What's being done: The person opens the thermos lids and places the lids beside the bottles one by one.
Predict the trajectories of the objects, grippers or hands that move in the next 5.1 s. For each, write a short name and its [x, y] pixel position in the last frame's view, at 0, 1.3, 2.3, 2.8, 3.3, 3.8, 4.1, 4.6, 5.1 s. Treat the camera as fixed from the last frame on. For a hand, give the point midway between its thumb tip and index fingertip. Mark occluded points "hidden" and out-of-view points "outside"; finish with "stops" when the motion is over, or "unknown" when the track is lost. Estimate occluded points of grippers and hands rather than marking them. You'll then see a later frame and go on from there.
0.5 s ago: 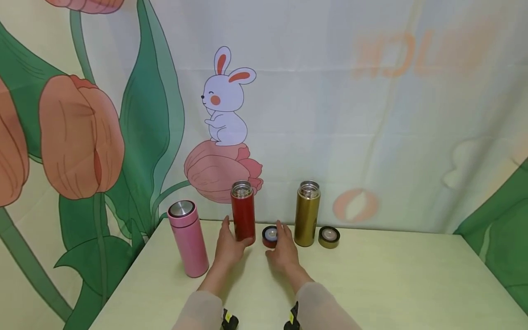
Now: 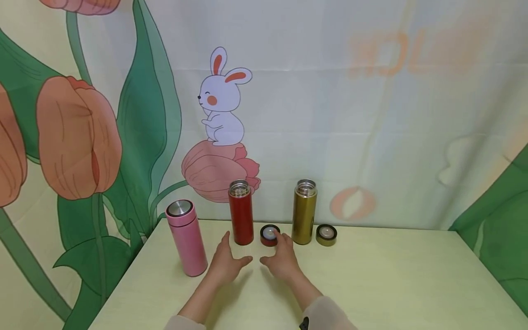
pink thermos bottle: [189, 246] [189, 246] [191, 246] [202, 251] [222, 255] [244, 259] [256, 261] [278, 264] [295, 271]
pink thermos lid with steel top: [181, 213] [181, 213] [182, 213] [194, 216] [217, 218] [240, 223] [254, 224] [277, 229] [295, 234]
left hand: [236, 235] [186, 242] [194, 233] [206, 237] [225, 241] [245, 243] [256, 245] [276, 249] [290, 254]
right hand: [262, 235] [212, 250] [208, 247] [217, 244] [230, 247] [248, 250] [259, 250] [278, 254] [290, 259]

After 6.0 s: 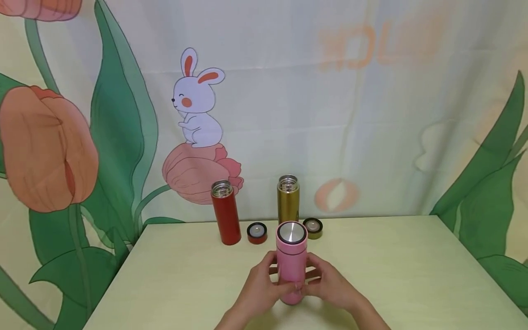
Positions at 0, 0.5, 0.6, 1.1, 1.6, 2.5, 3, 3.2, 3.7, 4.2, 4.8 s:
right hand: [285, 261] [286, 262] [285, 262] [286, 262] [286, 263] [294, 254] [294, 238] [289, 232] [275, 233] stops

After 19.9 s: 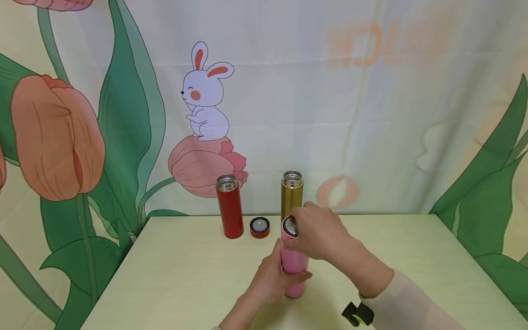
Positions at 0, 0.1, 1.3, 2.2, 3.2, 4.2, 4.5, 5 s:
pink thermos lid with steel top: [291, 229] [291, 229] [294, 230] [302, 221] [317, 222] [321, 245] [320, 250] [321, 259]
right hand: [282, 228] [281, 227] [285, 223] [287, 218] [302, 217] [306, 235] [305, 239] [306, 247]

